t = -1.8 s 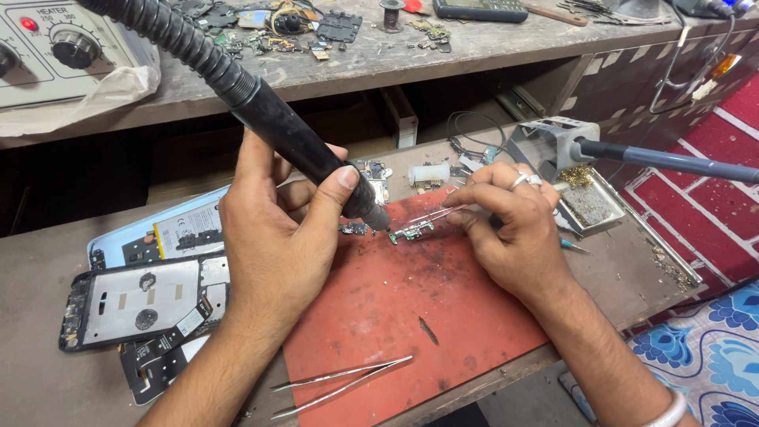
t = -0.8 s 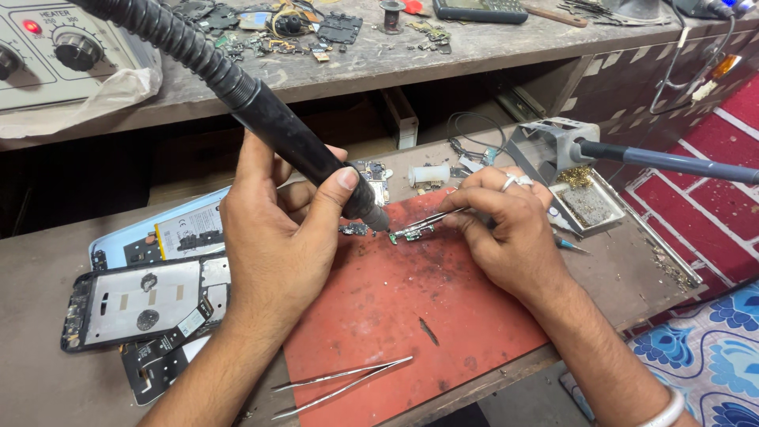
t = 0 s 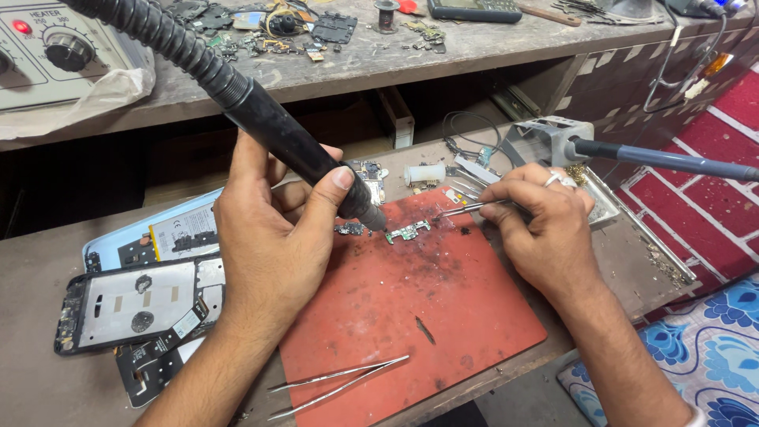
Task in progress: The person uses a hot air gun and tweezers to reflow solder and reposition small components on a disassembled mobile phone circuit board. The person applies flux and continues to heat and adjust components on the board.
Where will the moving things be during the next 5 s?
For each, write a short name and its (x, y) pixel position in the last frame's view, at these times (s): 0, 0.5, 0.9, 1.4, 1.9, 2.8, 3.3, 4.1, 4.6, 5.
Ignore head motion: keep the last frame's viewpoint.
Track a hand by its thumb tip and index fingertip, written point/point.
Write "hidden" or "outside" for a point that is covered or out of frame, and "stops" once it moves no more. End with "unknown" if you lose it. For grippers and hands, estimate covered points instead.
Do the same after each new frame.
black hot air gun: (285, 138) (284, 135) (277, 142) (264, 142) (269, 138) stops
curved-tip steel tweezers: (474, 208) (491, 213) (473, 248) (462, 254) stops
flux syringe: (480, 172) (480, 172) (480, 172) (490, 181) (548, 119) (470, 180) (469, 182) (500, 175) (494, 179) (494, 179)
left hand: (339, 173)/(297, 118) (339, 172)/(293, 114) (330, 176)/(293, 130) (319, 169)/(234, 92) (324, 162)/(248, 81) (323, 166)/(263, 96) (327, 167)/(264, 96) (325, 168)/(254, 90) (328, 165)/(248, 81) (327, 165)/(257, 87)
right hand: (490, 207)/(488, 201) (503, 217)/(501, 206) (481, 256)/(483, 239) (505, 201)/(498, 160) (531, 144)/(663, 38) (449, 194)/(524, 117) (447, 197)/(514, 123) (480, 186)/(561, 121) (472, 188)/(545, 128) (473, 188)/(544, 128)

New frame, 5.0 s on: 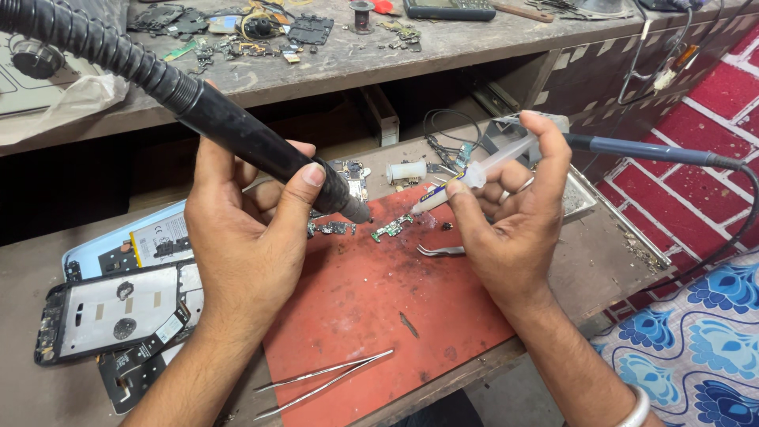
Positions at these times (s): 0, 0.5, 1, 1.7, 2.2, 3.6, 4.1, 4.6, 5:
black hot air gun: (251, 141) (250, 140) (246, 141) (239, 140) (200, 135) (233, 139) (237, 138) (237, 141) (250, 142)
curved-tip steel tweezers: (449, 250) (449, 250) (449, 250) (456, 253) (428, 201) (455, 198) (451, 199) (450, 202) (434, 204)
flux syringe: (474, 176) (531, 133) (476, 172) (489, 177) stops
left hand: (310, 168)/(236, 92) (308, 170)/(221, 88) (307, 171)/(246, 104) (297, 172)/(216, 98) (270, 154)/(138, 91) (297, 159)/(190, 91) (300, 160)/(198, 92) (299, 163)/(199, 86) (313, 165)/(206, 80)
right hand: (458, 185)/(524, 123) (509, 148)/(597, 77) (491, 188)/(492, 165) (471, 257)/(461, 239) (439, 202)/(425, 187) (466, 201)/(457, 188) (461, 200)/(457, 190) (461, 202)/(456, 192) (450, 208)/(441, 199)

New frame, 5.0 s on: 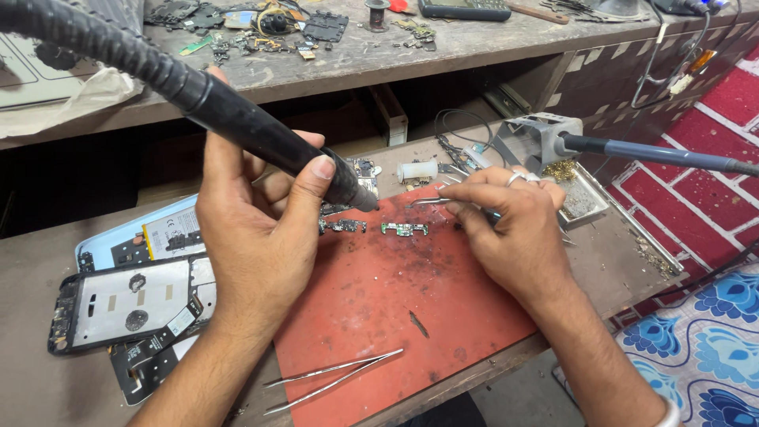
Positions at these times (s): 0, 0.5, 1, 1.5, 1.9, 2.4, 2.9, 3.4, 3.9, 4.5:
black hot air gun: (261, 135) (277, 138) stops
curved-tip steel tweezers: (444, 202) (423, 217) (419, 218) (419, 219) (421, 219) (419, 218) (419, 220) stops
left hand: (323, 160)/(218, 71) (331, 173)/(283, 115) stops
right hand: (457, 207)/(448, 197) (438, 225)/(430, 215) (437, 225)/(428, 214) (437, 227)/(429, 216) (439, 227)/(432, 213) (439, 224)/(430, 215) (438, 226)/(431, 216) stops

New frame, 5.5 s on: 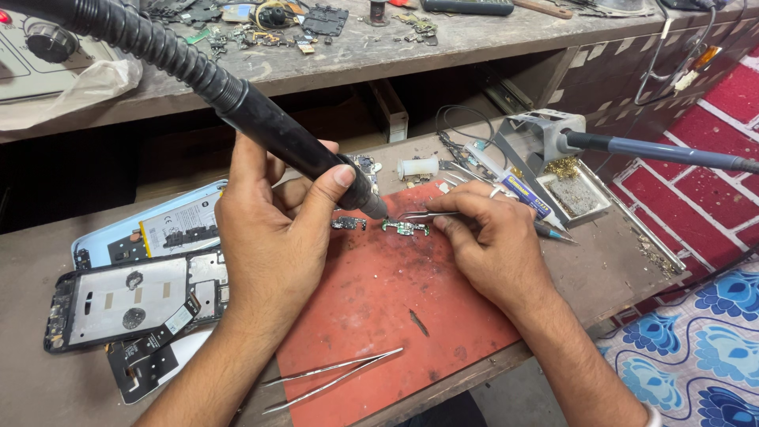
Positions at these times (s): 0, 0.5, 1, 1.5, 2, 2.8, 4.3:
left hand: (339, 170)/(294, 116) (339, 170)/(291, 112) (341, 169)/(282, 101) (340, 169)/(286, 104) (341, 169)/(291, 111) (340, 170)/(283, 104) (345, 171)/(292, 106)

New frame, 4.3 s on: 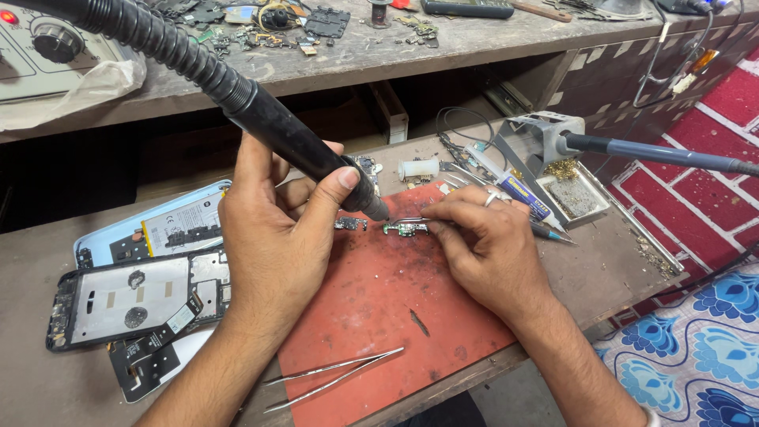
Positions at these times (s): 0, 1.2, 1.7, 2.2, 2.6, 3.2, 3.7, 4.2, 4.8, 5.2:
curved-tip steel tweezers: (419, 219) (455, 197) (450, 202) (421, 216) (420, 216) (419, 218) (419, 218) (423, 216) stops
right hand: (437, 223)/(428, 212) (460, 202)/(456, 186) (455, 206)/(447, 193) (438, 221)/(433, 208) (440, 219)/(430, 207) (439, 220)/(433, 211) (438, 221)/(432, 212) (448, 220)/(436, 209) stops

